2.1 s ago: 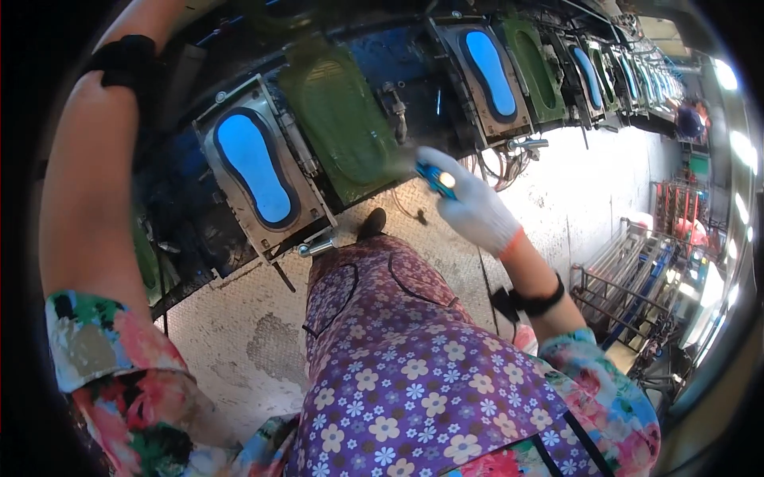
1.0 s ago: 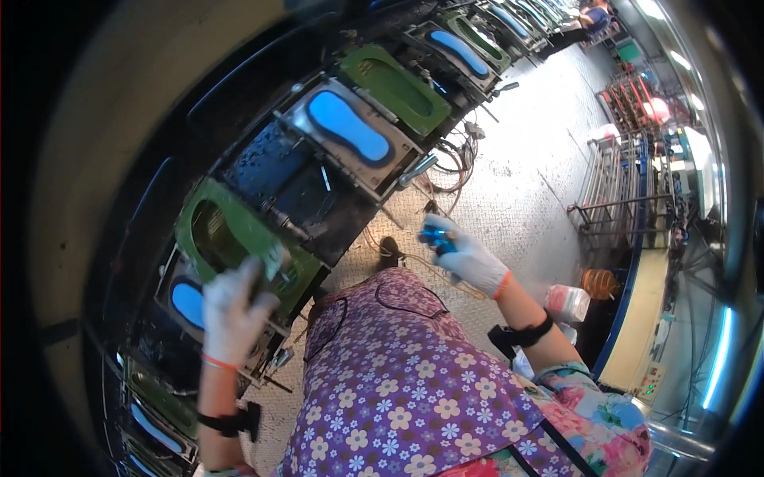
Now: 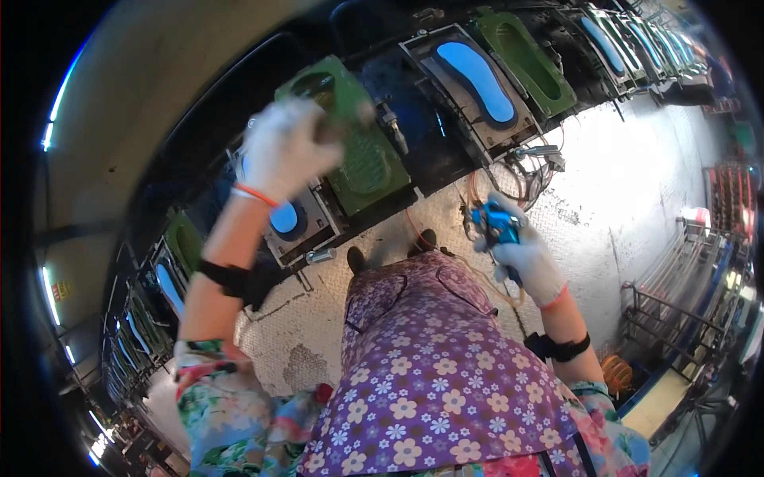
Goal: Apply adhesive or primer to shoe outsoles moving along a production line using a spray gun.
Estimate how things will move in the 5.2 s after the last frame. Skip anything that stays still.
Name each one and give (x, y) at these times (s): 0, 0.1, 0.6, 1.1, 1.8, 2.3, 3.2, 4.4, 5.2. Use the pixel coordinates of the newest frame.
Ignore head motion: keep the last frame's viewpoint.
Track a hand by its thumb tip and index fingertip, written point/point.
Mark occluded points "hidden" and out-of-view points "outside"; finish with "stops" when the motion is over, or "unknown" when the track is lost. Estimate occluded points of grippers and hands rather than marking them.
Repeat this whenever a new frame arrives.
blue spray gun: (495, 224) (472, 181) (204, 3) (350, 133) (425, 119) (607, 196) (666, 161) (609, 49) (622, 88)
green hinged mold frame: (322, 101) (283, 38) (257, 32) (256, 45) (272, 42) (335, 122) (369, 133) stops
green hinged mold frame: (525, 62) (525, 62) (525, 62) (525, 62) (525, 62) (525, 62) (515, 52) outside outside
left hand: (330, 137)/(318, 127) (256, 46)/(250, 35) outside outside outside (351, 208)/(352, 169) (552, 103)/(543, 91) outside outside
right hand: (499, 252)/(492, 200) (470, 210)/(464, 151) (239, 43)/outside (361, 155)/(325, 95) (434, 138)/(403, 91) (613, 220)/(592, 174) (676, 175)/(655, 149) (616, 64)/(598, 25) (633, 97)/(612, 68)

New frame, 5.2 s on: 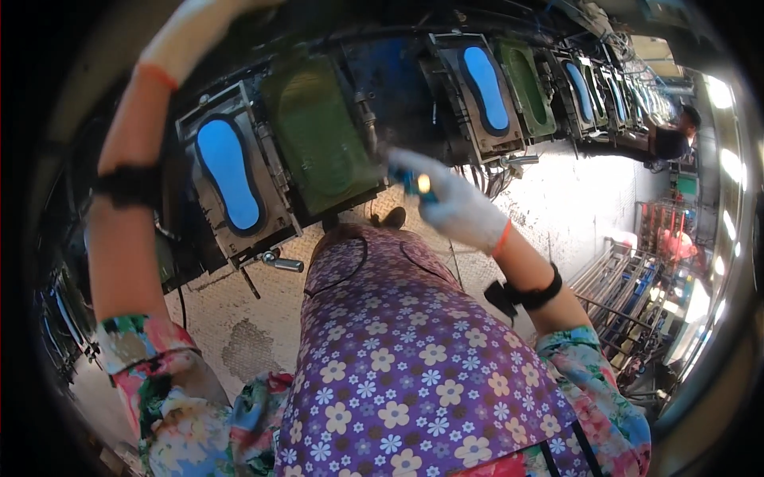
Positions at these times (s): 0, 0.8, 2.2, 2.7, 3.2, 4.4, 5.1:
blue spray gun: (412, 181) (596, 233) hidden (649, 130) (685, 83) (659, 179) (678, 112)
green hinged mold frame: (292, 24) (390, 124) (390, 124) hidden hidden hidden hidden
green hinged mold frame: (525, 86) (525, 86) hidden (557, 11) (569, 9) (660, 129) (660, 129)
green hinged mold frame: hidden (620, 98) (620, 98) (620, 98) hidden (630, 107) (633, 54)
left hand: outside (538, 143)/(531, 128) unknown
right hand: (431, 194)/(403, 150) (600, 250)/(592, 219) (619, 67)/(618, 45) (651, 146)/(647, 116) (681, 88)/(697, 66) (661, 186)/(656, 170) (676, 120)/(679, 104)

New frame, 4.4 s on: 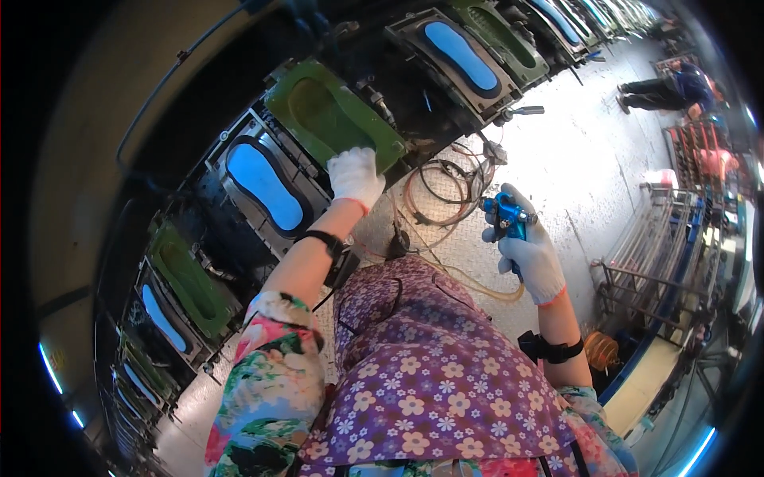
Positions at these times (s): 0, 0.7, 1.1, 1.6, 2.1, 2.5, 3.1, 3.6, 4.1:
blue spray gun: (509, 217) (357, 19) outside (349, 130) (380, 80) (539, 154) (625, 143) (624, 76) outside
green hinged mold frame: (332, 119) (257, 29) (255, 27) (252, 54) (266, 51) (375, 81) (502, 55) (502, 55) hidden
green hinged mold frame: (501, 38) (501, 38) (501, 38) (501, 38) (501, 38) (501, 38) (503, 45) outside outside
left hand: (379, 176)/(365, 161) outside outside outside outside (368, 184)/(367, 165) (528, 99)/(519, 86) outside outside
right hand: (508, 244)/(506, 189) (363, 54)/outside unknown

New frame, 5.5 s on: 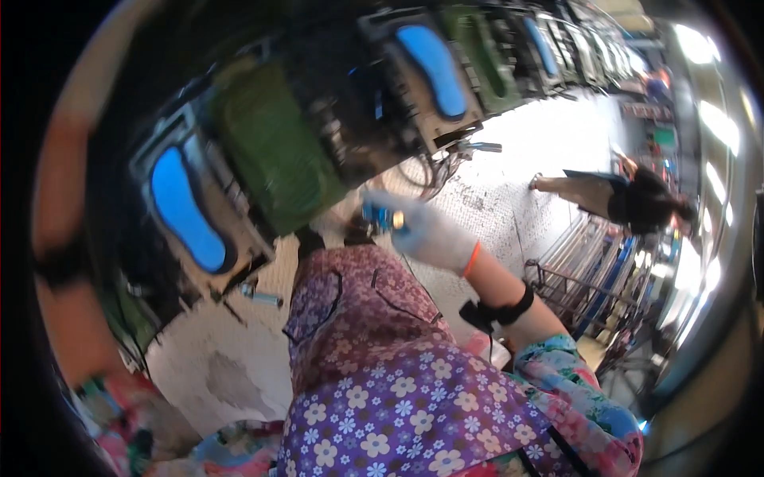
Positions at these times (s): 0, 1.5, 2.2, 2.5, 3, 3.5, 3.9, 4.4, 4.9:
blue spray gun: (382, 217) (613, 121) (650, 17) (594, 60) (558, 7) (587, 118) (620, 137) (630, 147) (635, 112)
green hinged mold frame: (481, 57) outside outside outside outside (604, 12) (531, 47) (585, 65) (585, 65)
green hinged mold frame: hidden (566, 52) (566, 52) (566, 52) (566, 52) (566, 52) (566, 52) (557, 47) (591, 24)
left hand: (215, 8)/outside outside unknown
right hand: (400, 226)/(375, 184) (619, 131)/(605, 102) (637, 19)/outside (598, 73)/(591, 40) (560, 23)/outside (589, 125)/(576, 99) (626, 146)/(610, 126) (637, 153)/(622, 138) (640, 119)/(629, 102)

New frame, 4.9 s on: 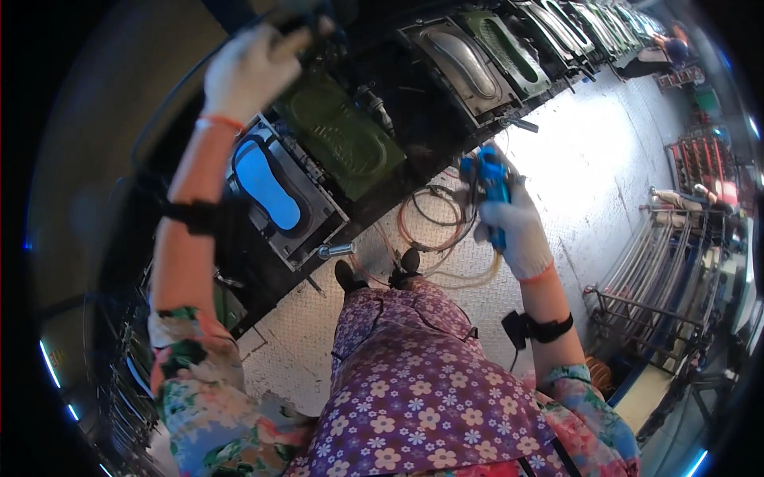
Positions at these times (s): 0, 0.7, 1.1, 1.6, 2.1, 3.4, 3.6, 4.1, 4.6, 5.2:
blue spray gun: (492, 185) outside (359, 72) (327, 21) (502, 151) (679, 204) (685, 180) (672, 150) (686, 129) (680, 126)
green hinged mold frame: (298, 60) (262, 26) (268, 39) (286, 49) (314, 66) (425, 102) (425, 102) hidden hidden hidden
left hand: (290, 56)/(275, 44) outside outside unknown

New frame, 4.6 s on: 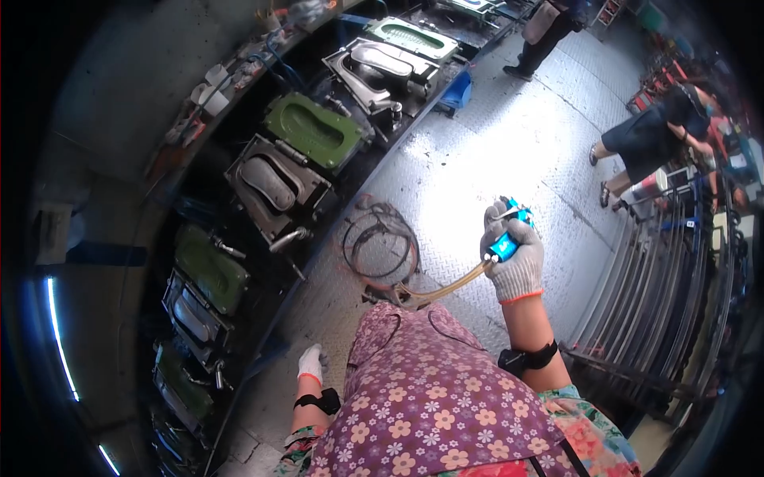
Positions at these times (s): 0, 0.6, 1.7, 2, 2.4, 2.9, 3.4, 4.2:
blue spray gun: (510, 230) (550, 160) (535, 98) (517, 81) (535, 64) (570, 71) (552, 58) outside
left hand: (318, 344)/(321, 343) (360, 220)/(362, 226) (370, 161)/(340, 157) (411, 103)/(393, 99) (412, 68)/(409, 66) (473, 73)/(469, 68) (440, 104)/(433, 100) (471, 111)/(464, 113)
right hand: (510, 224)/(503, 206) (551, 155)/(543, 151) (532, 92)/(526, 88) (514, 78)/(509, 78) (534, 68)/(529, 63) (568, 74)/(560, 69) (551, 62)/(543, 56) outside

